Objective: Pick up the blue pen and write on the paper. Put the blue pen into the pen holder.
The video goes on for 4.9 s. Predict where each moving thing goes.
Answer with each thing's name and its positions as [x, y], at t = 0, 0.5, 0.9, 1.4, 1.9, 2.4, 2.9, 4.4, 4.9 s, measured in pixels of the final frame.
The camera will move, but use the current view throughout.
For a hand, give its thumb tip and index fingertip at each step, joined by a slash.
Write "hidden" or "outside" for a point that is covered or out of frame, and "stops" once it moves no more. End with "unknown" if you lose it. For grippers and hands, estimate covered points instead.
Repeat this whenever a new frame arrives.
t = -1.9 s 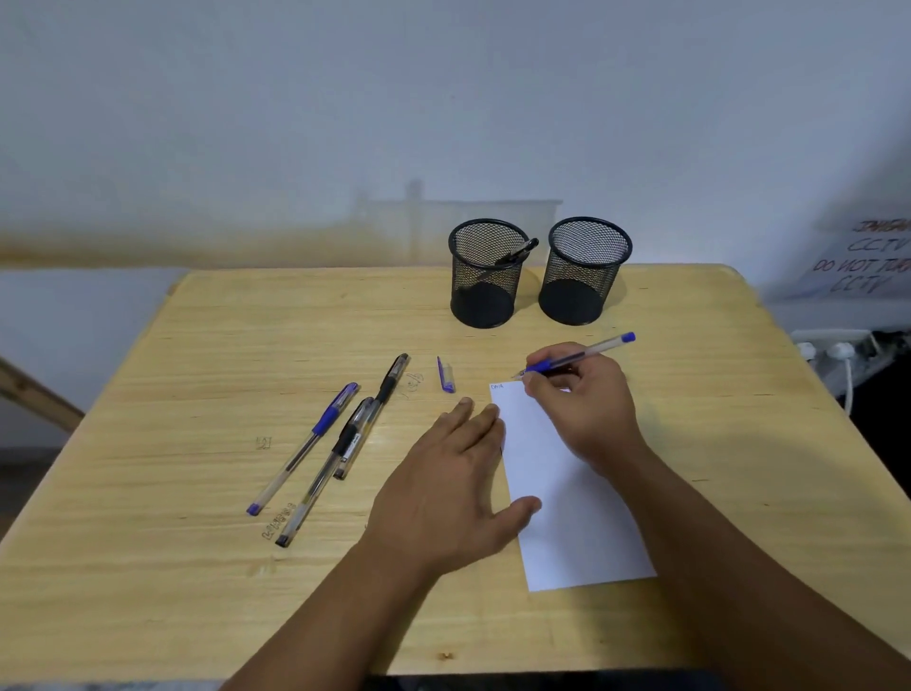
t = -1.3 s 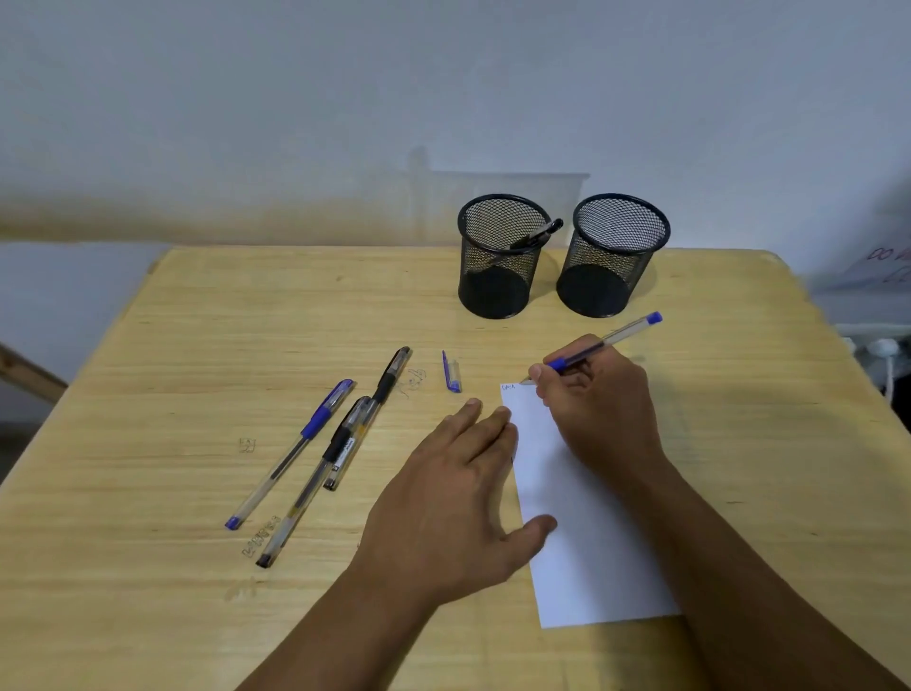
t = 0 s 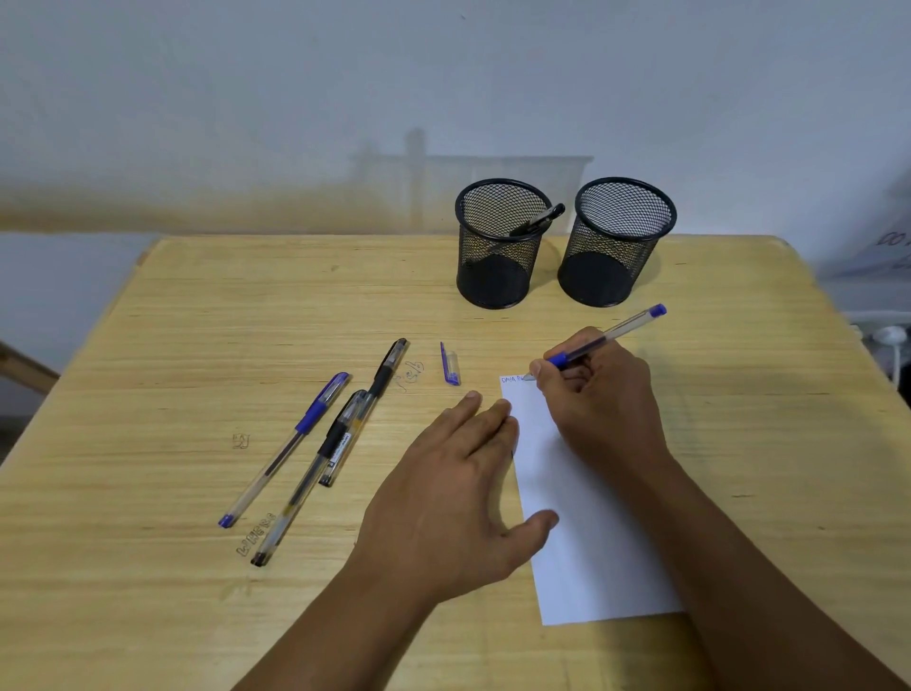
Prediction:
blue pen: [601, 341] [605, 339] [602, 339] [606, 341] [607, 340] [641, 326] [656, 381] [659, 445] [656, 463]
blue pen cap: [450, 365] [450, 365] [450, 365] [450, 365] [450, 365] [450, 365] [450, 365] [542, 478] [539, 479]
left hand: [559, 514]/[521, 412] [561, 515]/[523, 408] [558, 516]/[521, 413] [557, 517]/[520, 415] [555, 516]/[519, 416] [557, 514]/[519, 403] [492, 407]/[478, 357] [533, 473]/[555, 459] [530, 466]/[548, 459]
right hand: [536, 357]/[546, 360] [537, 357]/[550, 358] [537, 360]/[550, 359] [539, 358]/[552, 360] [542, 359]/[557, 360] [583, 331]/[579, 337] [583, 395]/[590, 394] [570, 471]/[577, 464] [575, 475]/[569, 459]

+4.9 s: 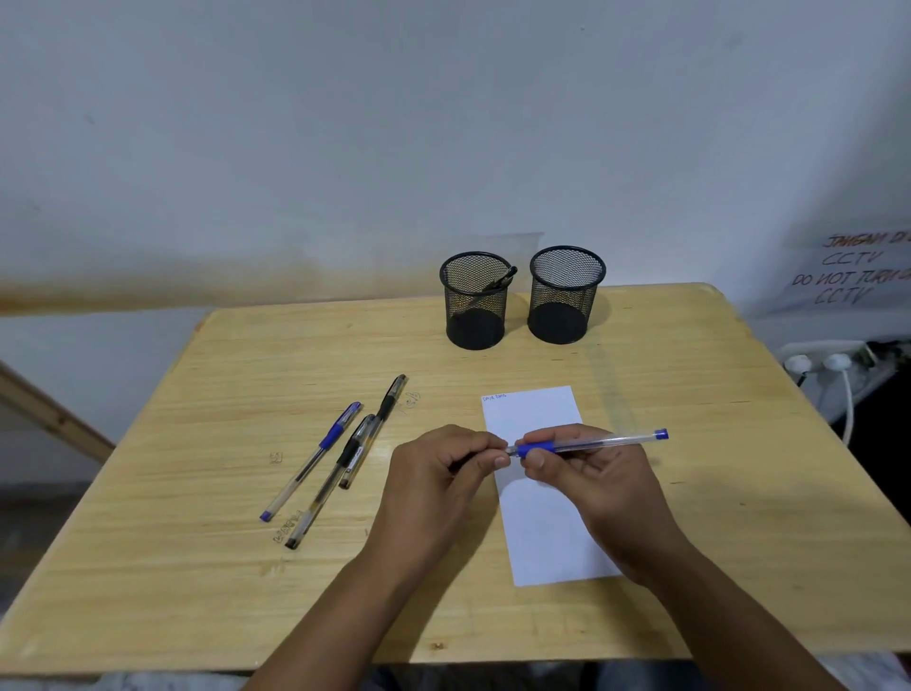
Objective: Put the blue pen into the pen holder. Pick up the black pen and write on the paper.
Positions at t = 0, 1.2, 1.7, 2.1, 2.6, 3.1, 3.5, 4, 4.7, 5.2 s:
blue pen: [588, 443] [546, 258] [506, 266] [495, 287] stops
blue pen cap: [498, 453] hidden [535, 244] [519, 268] stops
black pen: [374, 432] [374, 432] [374, 432] [374, 432] [374, 432] [382, 428] [447, 410] [538, 426] [553, 454] [566, 465]
black pen cap: [397, 386] [397, 386] [397, 386] [397, 386] [381, 387] [366, 387] [399, 383] [495, 418] [505, 441] [429, 408]
left hand: [498, 454]/[510, 446] [504, 336]/[451, 307] [492, 330]/[468, 311] [495, 338]/[469, 312] [412, 355]/[412, 326] [360, 385]/[382, 382] [402, 391]/[414, 368] [493, 423]/[503, 409] [498, 443]/[511, 432] [427, 415]/[421, 438]
right hand: [530, 457]/[524, 443] [573, 267]/[580, 273] [534, 252]/[517, 254] [551, 256]/[523, 221] [481, 377]/[462, 372] [378, 455]/[375, 424] [482, 428]/[466, 405] [526, 425]/[513, 426] [514, 448]/[530, 456] [548, 434]/[541, 408]

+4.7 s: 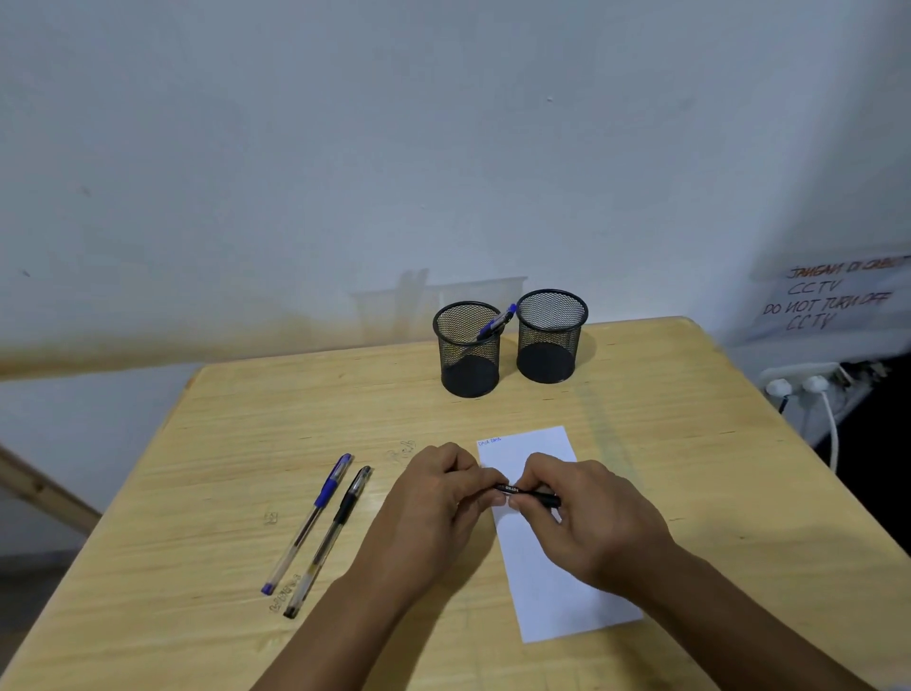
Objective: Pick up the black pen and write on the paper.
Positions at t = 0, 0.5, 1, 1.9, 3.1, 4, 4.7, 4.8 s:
black pen: [552, 500] [566, 510] [567, 469] [565, 406] [559, 413] [559, 411] [566, 409] [568, 410]
black pen cap: [504, 489] [426, 457] [436, 434] stops
left hand: [497, 490]/[509, 478] [424, 464]/[419, 488] [481, 480]/[473, 442] [515, 509]/[484, 443] stops
right hand: [513, 496]/[530, 502] [545, 478]/[537, 452] [551, 467]/[539, 435] [520, 426]/[528, 420] [512, 429]/[523, 429] [513, 429]/[523, 429] [519, 425]/[529, 428] [520, 423]/[530, 426]

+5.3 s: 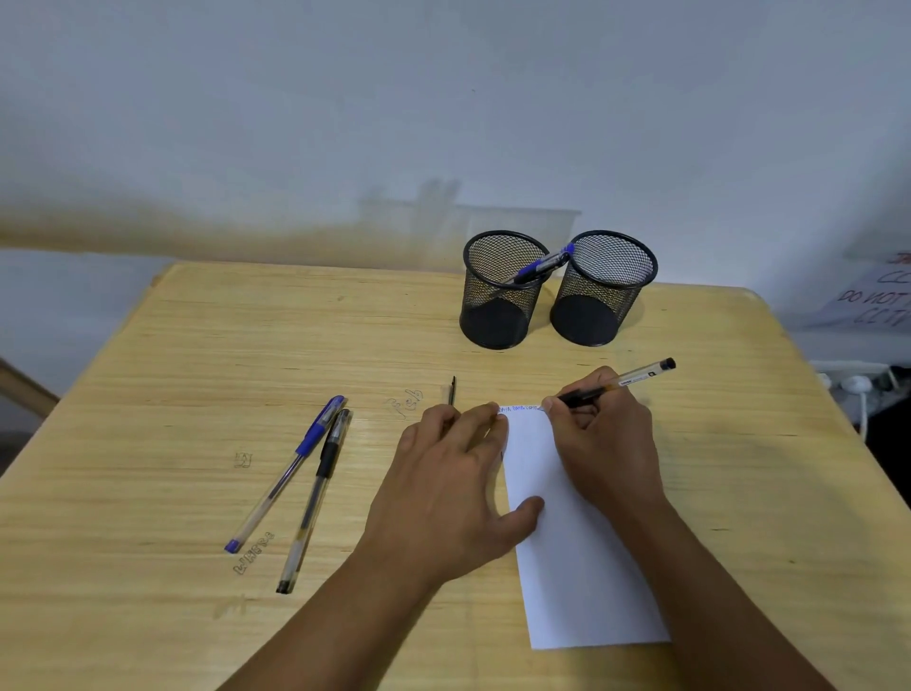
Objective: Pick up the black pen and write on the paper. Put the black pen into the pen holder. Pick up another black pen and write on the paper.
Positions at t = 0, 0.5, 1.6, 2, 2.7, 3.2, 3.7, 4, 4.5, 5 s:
black pen: [609, 385] [633, 377] [646, 415] [617, 439] [606, 464] [610, 427] [589, 262] [560, 271] [521, 283] [521, 283]
black pen cap: [451, 392] [451, 392] [467, 419] [493, 461] [507, 479] [522, 457] [582, 331] [615, 264] hidden hidden
black pen: [316, 499] [316, 499] [316, 499] [316, 499] [316, 499] [316, 499] [316, 499] [316, 499] [309, 505] [302, 511]
left hand: [536, 495]/[505, 410] [537, 497]/[503, 413] [461, 420]/[468, 412] [485, 464]/[492, 451] [502, 477]/[509, 472] [523, 463]/[531, 446] [518, 343]/[495, 303] [524, 331]/[492, 294] [459, 342]/[452, 304] [342, 404]/[357, 410]
right hand: [548, 396]/[562, 401] [569, 387]/[575, 389] [586, 432]/[596, 420] [552, 461]/[562, 449] [535, 485]/[543, 469] [551, 446]/[544, 439] [641, 297]/[611, 310] [594, 267]/[587, 259] [546, 283]/[541, 245] [267, 590]/[315, 499]

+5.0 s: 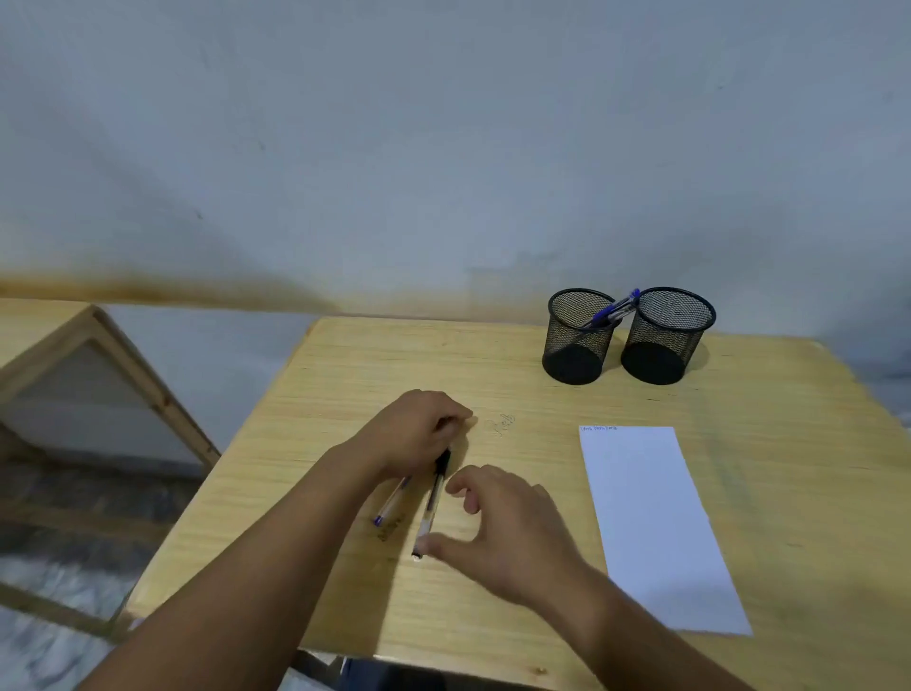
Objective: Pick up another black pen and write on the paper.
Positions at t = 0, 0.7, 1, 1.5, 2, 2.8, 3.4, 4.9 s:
black pen: [434, 492] [528, 461] [645, 469] [666, 442] [636, 437] [685, 443] [706, 423] [687, 406]
black pen cap: hidden [484, 417] [577, 440] [603, 441] [582, 437] [537, 424] [521, 421] [521, 421]
left hand: [456, 419]/[464, 426] [480, 420]/[492, 398] [577, 444]/[582, 435] [593, 445]/[602, 442] [581, 443]/[591, 438] [544, 428]/[550, 421] [634, 510]/[605, 441] [642, 512]/[606, 424]
right hand: [416, 540]/[441, 485] [587, 516]/[560, 478] [704, 499]/[683, 471] [661, 440]/[651, 421] [614, 438]/[594, 430] [675, 435]/[653, 404] [674, 425]/[677, 391] [631, 416]/[642, 420]

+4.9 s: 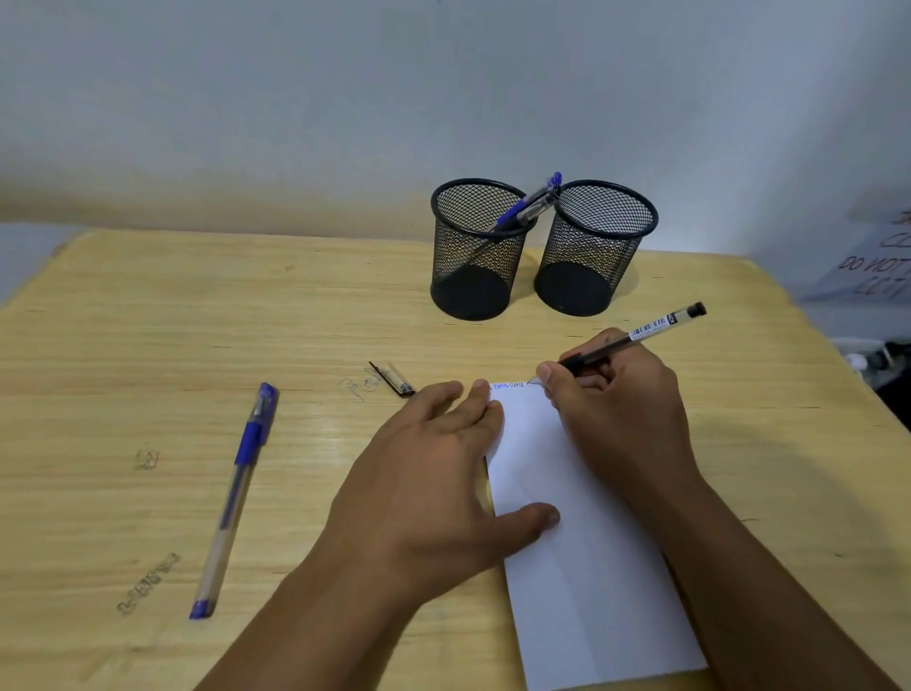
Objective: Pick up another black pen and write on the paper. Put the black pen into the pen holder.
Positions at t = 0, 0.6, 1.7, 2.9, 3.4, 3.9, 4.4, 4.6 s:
black pen: [619, 343] [622, 347] [635, 344] [654, 339] [677, 337] [691, 355] [735, 348] [779, 339]
black pen cap: [393, 379] [393, 379] [393, 379] [393, 379] [393, 379] [383, 381] [509, 372] [562, 367]
left hand: [560, 507]/[512, 376] [555, 503]/[505, 367] [554, 497]/[505, 365] [554, 501]/[504, 376] [523, 450]/[500, 385] [394, 371]/[391, 390] [475, 381]/[499, 367] [514, 378]/[545, 360]
right hand: [546, 361]/[559, 366] [546, 364]/[563, 370] [559, 360]/[572, 366] [577, 345]/[584, 356] [591, 335]/[596, 335] [587, 372]/[600, 361] [618, 366]/[637, 347] [649, 353]/[676, 343]

